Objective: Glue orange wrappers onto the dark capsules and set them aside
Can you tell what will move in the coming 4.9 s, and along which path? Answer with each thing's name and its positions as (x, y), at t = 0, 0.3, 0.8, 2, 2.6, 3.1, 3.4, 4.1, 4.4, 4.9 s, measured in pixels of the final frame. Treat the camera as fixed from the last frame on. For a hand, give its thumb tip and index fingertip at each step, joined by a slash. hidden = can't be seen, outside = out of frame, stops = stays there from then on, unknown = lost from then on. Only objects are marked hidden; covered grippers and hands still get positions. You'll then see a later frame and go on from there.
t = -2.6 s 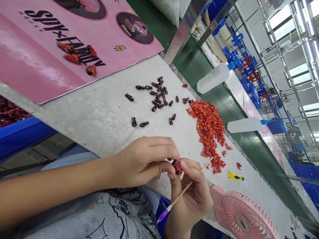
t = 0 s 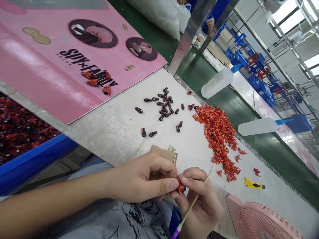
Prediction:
wooden glue stick with purple end: (193, 202) (199, 200) (204, 195) (166, 203) (165, 194) (199, 195) (189, 186) (189, 178) (195, 179) (196, 184)
dark capsule with orange wrapper: (180, 187) (171, 184) (137, 170) (141, 182) (139, 163) (128, 144) (122, 133) (109, 109) stops
dark capsule: (139, 110) (139, 110) (139, 110) (139, 110) (139, 110) (139, 110) (142, 109) (143, 152) (150, 167) (148, 169)
left hand: (182, 187)/(169, 197) (174, 189)/(169, 190) (155, 178)/(149, 175) (154, 184)/(153, 190) (147, 165)/(145, 167) (120, 106)/(126, 102) (137, 113)/(146, 115) (150, 156)/(148, 149) (156, 170)/(157, 163) (154, 169)/(154, 162)
right hand: (172, 192)/(178, 180) (173, 201)/(185, 173) (193, 176)/(195, 170) (147, 186)/(150, 190) (144, 180)/(152, 168) (191, 173)/(185, 164) (173, 173)/(163, 172) (180, 171)/(166, 173) (191, 172)/(177, 173) (177, 176)/(163, 176)

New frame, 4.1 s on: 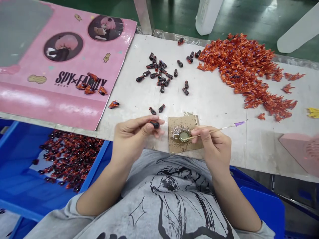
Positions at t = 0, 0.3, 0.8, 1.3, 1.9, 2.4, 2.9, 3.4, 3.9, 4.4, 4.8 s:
wooden glue stick with purple end: (217, 131) (224, 127) (216, 125) (210, 129) (213, 122) (218, 121) (213, 126) (221, 125) (214, 127) (253, 139) (280, 117)
dark capsule: (155, 124) (165, 134) (156, 134) (156, 135) (165, 137) (166, 135) (165, 133) (168, 135) (169, 137) (166, 137) (169, 134)
left hand: (160, 124)/(159, 119) (172, 134)/(173, 128) (166, 132)/(167, 127) (165, 133)/(163, 130) (173, 136)/(171, 133) (174, 136)/(171, 132) (176, 136)/(170, 130) (177, 137)/(172, 132) (177, 140)/(174, 134) (175, 137)/(172, 134) (173, 134)/(172, 132)
right hand: (201, 127)/(191, 136) (215, 122)/(200, 131) (190, 127)/(176, 134) (179, 131)/(168, 136) (188, 125)/(177, 134) (200, 120)/(185, 130) (194, 126)/(191, 137) (199, 124)/(190, 133) (190, 128)/(180, 135) (236, 122)/(216, 113) (259, 98)/(258, 100)

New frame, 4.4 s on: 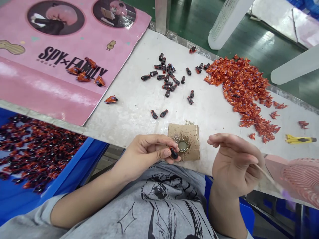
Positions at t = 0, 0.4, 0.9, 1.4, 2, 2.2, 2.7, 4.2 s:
wooden glue stick with purple end: (267, 175) (272, 144) (233, 96) (242, 158) (217, 166) (228, 172) (225, 181) (214, 174)
dark capsule: (173, 153) (175, 151) (171, 148) (190, 152) (194, 153) (198, 158) (204, 162) (195, 162)
orange wrapper: hidden hidden hidden (213, 145) (200, 145) (210, 154) (208, 161) (198, 161)
left hand: (180, 152)/(177, 148) (178, 148)/(176, 145) (175, 146)/(173, 143) (194, 154)/(199, 149) (198, 153)/(197, 148) (199, 158)/(203, 156) (203, 160)/(208, 162) (200, 159)/(202, 165)
right hand: (249, 152)/(229, 138) (257, 123)/(255, 124) (230, 96)/(224, 97) (215, 141)/(218, 142) (197, 150)/(201, 144) (207, 158)/(213, 154) (204, 168)/(210, 163) (194, 168)/(196, 152)

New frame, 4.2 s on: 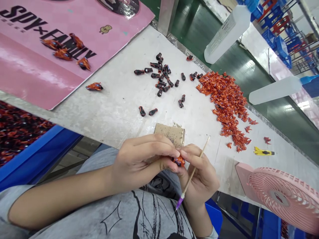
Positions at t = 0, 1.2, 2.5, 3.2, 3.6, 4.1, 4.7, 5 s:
wooden glue stick with purple end: (192, 174) (187, 166) (189, 179) (189, 168) (190, 167) (207, 165) (215, 167) (200, 159)
dark capsule: (177, 161) (177, 156) (177, 162) (177, 156) (176, 157) (126, 102) (117, 95) (117, 95)
orange wrapper: (180, 161) (173, 155) (176, 161) (176, 155) (173, 156) (129, 103) (115, 93) (115, 93)
left hand: (182, 159)/(183, 164) (179, 152)/(180, 156) (181, 156)/(177, 166) (183, 153)/(178, 160) (179, 152)/(178, 157) (124, 103)/(128, 108) (140, 110)/(150, 113) (136, 111)/(145, 111)
right hand: (175, 168)/(179, 152) (160, 154)/(173, 144) (167, 158)/(173, 165) (162, 155)/(173, 154) (160, 156)/(174, 151) (189, 152)/(193, 146) (206, 154)/(194, 142) (186, 150)/(174, 152)

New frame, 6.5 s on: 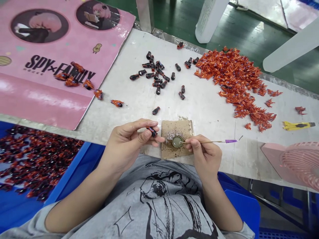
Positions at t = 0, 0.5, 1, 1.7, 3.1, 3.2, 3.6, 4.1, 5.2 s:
wooden glue stick with purple end: (209, 142) (213, 140) (211, 140) (201, 142) (226, 152) (224, 154) (222, 153) (264, 157) (238, 142)
dark capsule: (152, 131) (160, 135) (166, 140) (161, 136) (171, 144) (172, 145) (172, 146) (173, 140) (214, 138)
left hand: (159, 132)/(155, 124) (167, 137)/(162, 128) (170, 142)/(170, 134) (167, 139)/(166, 131) (173, 147)/(173, 137) (174, 149)/(175, 138) (174, 148)/(174, 141) (169, 140)/(167, 137) (210, 141)/(202, 136)
right hand: (190, 136)/(183, 145) (195, 134)/(185, 140) (189, 135)/(177, 144) (185, 139)/(178, 148) (204, 147)/(187, 147) (203, 149)/(185, 149) (202, 149)/(183, 150) (247, 138)/(239, 144) (230, 126)/(235, 125)

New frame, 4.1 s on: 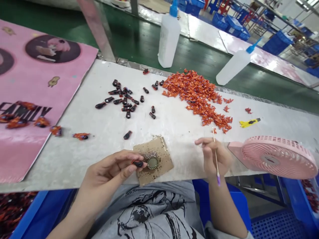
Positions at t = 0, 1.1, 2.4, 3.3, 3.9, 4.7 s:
wooden glue stick with purple end: (216, 158) (200, 149) (192, 179) (177, 181) (175, 179) (173, 181)
dark capsule: (139, 163) (166, 155) (164, 161) (163, 169) (159, 172) (156, 169)
orange wrapper: hidden (189, 135) (178, 159) (167, 169) (163, 172) (161, 168)
left hand: (137, 163)/(135, 160) (170, 157)/(165, 153) (169, 164)/(166, 158) (164, 169)/(163, 169) (155, 166)/(164, 174) (158, 167)/(158, 175)
right hand: (203, 145)/(200, 150) (191, 136)/(195, 135) (177, 161)/(179, 157) (164, 172)/(161, 170) (163, 168)/(157, 175) (147, 180)/(159, 162)

